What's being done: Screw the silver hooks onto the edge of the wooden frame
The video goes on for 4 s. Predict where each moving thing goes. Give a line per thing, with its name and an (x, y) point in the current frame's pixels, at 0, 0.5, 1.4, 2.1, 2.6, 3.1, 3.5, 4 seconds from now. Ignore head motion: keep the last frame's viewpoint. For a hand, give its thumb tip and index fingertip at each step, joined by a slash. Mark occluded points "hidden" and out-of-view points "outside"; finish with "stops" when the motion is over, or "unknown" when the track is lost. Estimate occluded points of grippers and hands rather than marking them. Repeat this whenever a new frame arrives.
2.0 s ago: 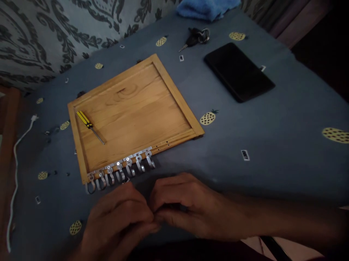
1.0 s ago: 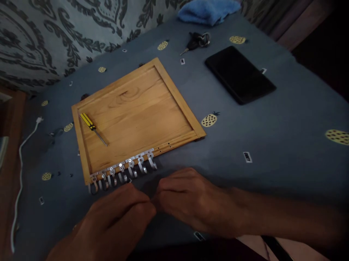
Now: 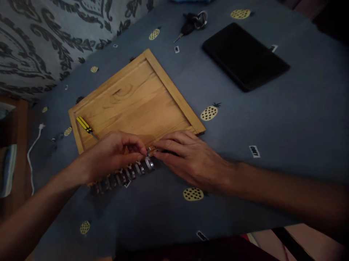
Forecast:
left hand: (147, 155)/(147, 159) (148, 155)/(147, 159) (149, 154)/(146, 155) (137, 155)/(143, 154) (139, 166)/(141, 153) (142, 167)/(144, 156) stops
right hand: (162, 159)/(152, 155) (163, 158)/(153, 157) (163, 159)/(152, 155) (161, 165)/(149, 159) (159, 167)/(146, 163) stops

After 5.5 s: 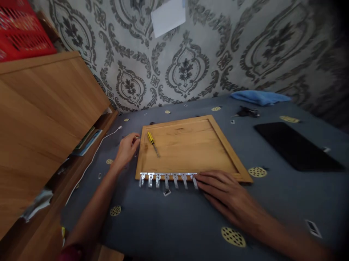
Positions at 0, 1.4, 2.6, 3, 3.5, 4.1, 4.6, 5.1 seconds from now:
yellow and black screwdriver: (152, 142) (155, 138) (195, 157) (196, 158) (194, 159) (197, 160) (199, 162) (203, 163)
left hand: (141, 140)/(139, 136) (158, 130)/(154, 127) (195, 161)/(203, 141) (196, 160)/(201, 141) (193, 161)/(200, 142) (197, 163)/(199, 142) (201, 166)/(205, 146) (203, 170)/(214, 150)

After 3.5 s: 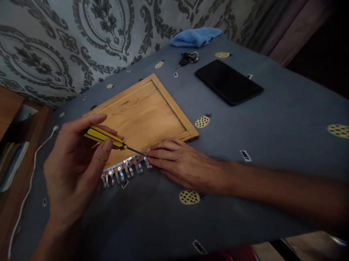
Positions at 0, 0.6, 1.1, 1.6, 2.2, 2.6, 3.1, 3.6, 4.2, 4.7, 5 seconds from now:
yellow and black screwdriver: (113, 141) (114, 143) (117, 146) (121, 145) (125, 142) (126, 142) (124, 141) (126, 142) (116, 142) (101, 137) (111, 132)
left hand: (116, 144)/(106, 115) (125, 144)/(96, 116) (129, 146)/(105, 119) (131, 151)/(114, 121) (135, 147)/(127, 117) (133, 145)/(122, 115) (132, 147)/(120, 113) (127, 150)/(116, 119) (128, 147)/(110, 110) (103, 142)/(92, 112) (104, 142)/(100, 117)

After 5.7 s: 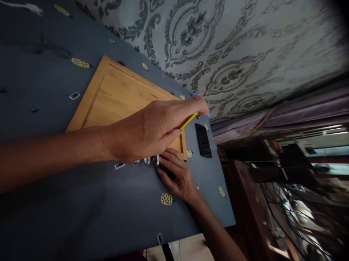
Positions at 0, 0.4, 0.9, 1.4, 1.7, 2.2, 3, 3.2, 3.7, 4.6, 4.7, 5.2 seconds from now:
yellow and black screwdriver: (185, 124) (181, 129) (176, 139) (213, 138) (211, 146) (210, 150) (214, 150) (211, 148) (204, 147) (202, 142) (201, 139) (222, 144)
left hand: (186, 129)/(211, 123) (183, 135)/(202, 129) (191, 123)/(207, 127) (237, 155)/(246, 118) (159, 172)/(155, 148) (157, 170)/(153, 151) (164, 166)/(159, 156) (163, 164)/(159, 155) (161, 162)/(159, 155) (157, 161)/(158, 155) stops
right hand: (158, 169)/(152, 158) (159, 168)/(152, 157) (169, 165)/(161, 159) (187, 154)/(182, 152) (206, 147)/(192, 135) (204, 150)/(194, 142) (206, 150)/(196, 143) (202, 148)/(193, 141) (191, 147)/(185, 142) (187, 144)/(189, 138) (191, 146)/(190, 128) (216, 142)/(213, 141)

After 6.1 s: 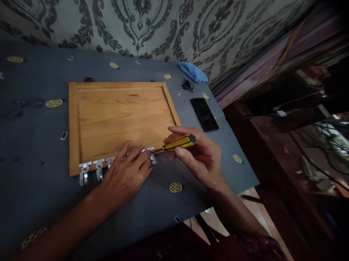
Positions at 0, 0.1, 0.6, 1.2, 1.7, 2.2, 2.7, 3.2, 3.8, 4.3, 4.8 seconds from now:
yellow and black screwdriver: (176, 144) (176, 143) (172, 145) (180, 145) (176, 145) (173, 145) (183, 144) (176, 145) (176, 146) (175, 145) (178, 146)
right hand: (173, 148)/(168, 130) (176, 147)/(167, 134) (169, 151)/(164, 139) (174, 145)/(178, 141) (170, 147)/(174, 140) (168, 148)/(167, 140) (177, 146)/(179, 136) (171, 147)/(173, 137) (170, 149)/(173, 138) (168, 147)/(169, 139) (167, 144)/(168, 142)

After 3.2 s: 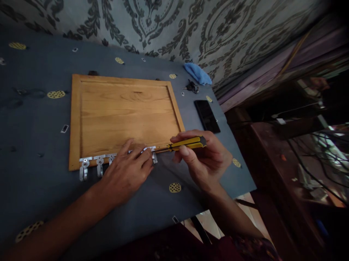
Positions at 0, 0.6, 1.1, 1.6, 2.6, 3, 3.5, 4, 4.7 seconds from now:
right hand: (177, 146)/(179, 137) (175, 148)/(179, 137) (174, 147)/(175, 139) (172, 144)/(174, 142) (169, 149)/(172, 143) (167, 154)/(168, 147) (174, 144)/(179, 143) (169, 145)/(173, 141) (173, 151)/(170, 135)

